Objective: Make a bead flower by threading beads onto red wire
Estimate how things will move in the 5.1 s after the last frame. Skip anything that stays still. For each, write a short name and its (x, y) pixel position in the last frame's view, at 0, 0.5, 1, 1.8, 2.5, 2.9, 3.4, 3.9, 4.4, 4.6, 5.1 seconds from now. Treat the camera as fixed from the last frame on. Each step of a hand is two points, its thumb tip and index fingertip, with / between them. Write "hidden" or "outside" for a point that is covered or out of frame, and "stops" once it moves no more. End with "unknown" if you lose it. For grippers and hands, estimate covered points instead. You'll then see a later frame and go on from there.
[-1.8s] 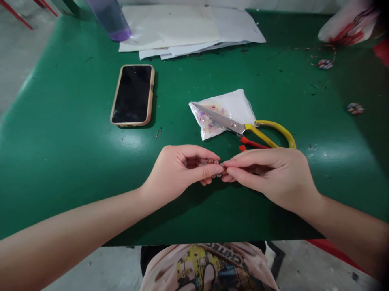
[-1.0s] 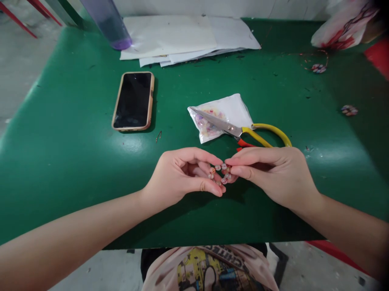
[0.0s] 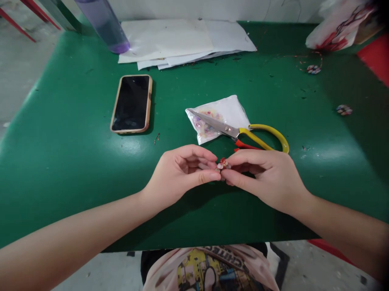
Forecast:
ring of beads on red wire: (223, 166) (222, 172) (222, 174) (221, 177) (220, 166) (222, 178) (223, 178) (223, 165) (222, 171) (225, 171) (232, 180)
left hand: (222, 178)/(217, 165) (224, 182)/(216, 188) (220, 181)/(212, 189) (218, 183)/(213, 188) (220, 175)/(216, 178) (221, 179)/(214, 188) (222, 181)/(215, 189) (222, 171)/(219, 176) (224, 190)/(229, 181) (225, 186)/(228, 183) (228, 189)/(233, 185)
right hand: (223, 176)/(221, 173) (226, 177)/(218, 163) (227, 173)/(211, 171) (228, 172)/(214, 174) (221, 177)/(220, 173) (221, 184)/(227, 193) (225, 181)/(232, 192) (224, 179)/(218, 154) (220, 185)/(213, 161) (220, 188)/(217, 152) (213, 200)/(209, 163)

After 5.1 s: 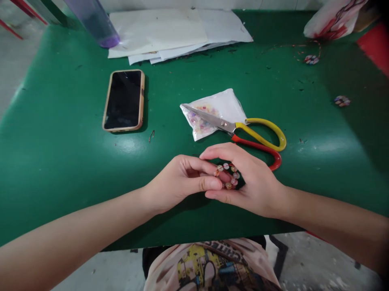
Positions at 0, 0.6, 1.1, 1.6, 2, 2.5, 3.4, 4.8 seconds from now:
ring of beads on red wire: (227, 175) (225, 168) (223, 165) (222, 169) (215, 166) (217, 174) (216, 171) (223, 169)
left hand: (224, 185)/(228, 181) (220, 172)/(228, 176) (218, 171)/(223, 174) (217, 173)/(222, 175) (216, 178)/(215, 173) (211, 175)/(213, 176) (211, 176)/(212, 178) (221, 181)/(221, 179)
right hand: (208, 196)/(204, 159) (211, 188)/(207, 156) (214, 185)/(216, 154) (215, 190)/(213, 157) (223, 169)/(215, 160) (225, 177)/(219, 175) (224, 179)/(215, 170) (227, 166)/(218, 170)

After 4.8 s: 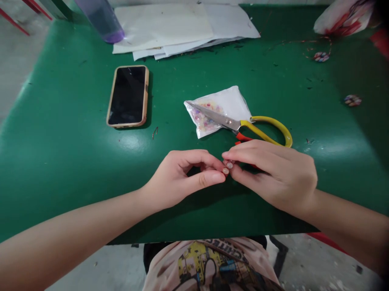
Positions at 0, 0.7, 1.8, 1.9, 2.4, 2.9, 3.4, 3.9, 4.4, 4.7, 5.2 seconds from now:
ring of beads on red wire: (228, 167) (223, 160) (222, 183) (221, 179) (220, 164) (227, 171) (228, 169) (223, 161) (219, 168) (219, 169) (221, 171)
left hand: (226, 179)/(225, 177) (211, 152)/(218, 167) (220, 181)/(225, 200) (219, 178)/(228, 197) (219, 169)/(224, 178) (228, 175)/(223, 182) (226, 174)/(223, 182) (219, 166)/(219, 177) (224, 175)/(219, 185) (223, 174)/(219, 184) (220, 176)/(222, 175)
right hand: (232, 163)/(222, 168) (224, 178)/(216, 150) (225, 193)/(208, 171) (225, 192)/(207, 167) (226, 178)/(215, 160) (224, 176)/(232, 178) (228, 168)/(233, 174) (229, 167)/(219, 151) (226, 169)/(215, 166) (227, 169)/(214, 168) (225, 178)/(223, 172)

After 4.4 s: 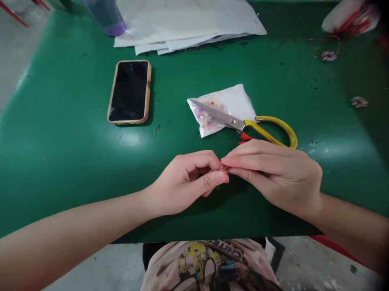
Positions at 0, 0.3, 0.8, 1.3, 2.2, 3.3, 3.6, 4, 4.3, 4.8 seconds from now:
left hand: (230, 177)/(224, 187) (228, 175)/(224, 185) (225, 177)/(227, 176) (225, 176)/(225, 176) (224, 176)/(228, 174) (227, 182)/(229, 181) (226, 180)/(229, 179) (225, 174)/(230, 177) (222, 175)/(231, 177) (223, 174)/(236, 177)
right hand: (232, 170)/(221, 167) (232, 170)/(220, 169) (230, 179)/(229, 174) (231, 176)/(224, 169) (228, 175)/(230, 177) (231, 177)/(227, 178) (229, 174)/(220, 177) (233, 173)/(226, 173) (230, 173)/(236, 175) (235, 171)/(234, 180)

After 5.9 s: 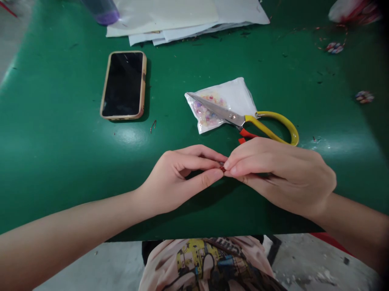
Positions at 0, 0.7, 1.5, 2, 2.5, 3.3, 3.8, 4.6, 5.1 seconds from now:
ring of beads on red wire: (222, 167) (219, 165) (220, 171) (220, 171) (219, 173) (220, 176) (220, 161) (225, 160) (227, 163)
left hand: (222, 174)/(234, 178) (225, 176)/(231, 173) (228, 198)/(231, 168) (228, 200)/(231, 169) (229, 196)/(232, 173) (228, 196)/(233, 177) (226, 176)/(219, 164) (220, 161)/(222, 153) (225, 179)/(222, 160)
right hand: (232, 170)/(231, 183) (235, 163)/(234, 172) (231, 168)/(229, 170) (228, 170)/(227, 173) (226, 170)/(229, 182) (234, 182)/(228, 188) (228, 167)/(225, 153) (230, 168)/(229, 163) (230, 164)/(219, 154)

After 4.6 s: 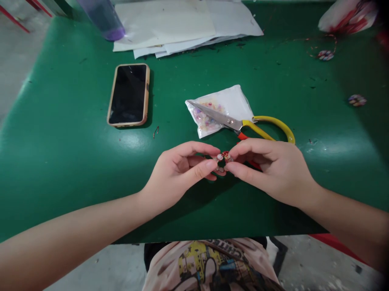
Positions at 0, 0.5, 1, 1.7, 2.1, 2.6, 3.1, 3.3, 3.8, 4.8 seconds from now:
ring of beads on red wire: (223, 162) (225, 166) (214, 167) (222, 165) (222, 168) (222, 167) (223, 169) (223, 170) (224, 173) (223, 169)
left hand: (218, 164)/(220, 156) (223, 180)/(220, 162) (223, 180)/(210, 164) (220, 171)/(216, 165) (222, 174)/(220, 165) (221, 176)/(220, 172) (222, 177)/(219, 177) (223, 177)/(220, 178) (223, 180)/(221, 179) (224, 175)/(222, 171)
right hand: (228, 170)/(227, 166) (228, 166)/(218, 157) (228, 169)/(220, 162) (227, 171)/(221, 164) (226, 171)/(224, 167) (224, 171)/(225, 169) (225, 171)/(224, 171) (226, 173)/(225, 173) (226, 175)/(225, 175) (224, 172)/(227, 171)

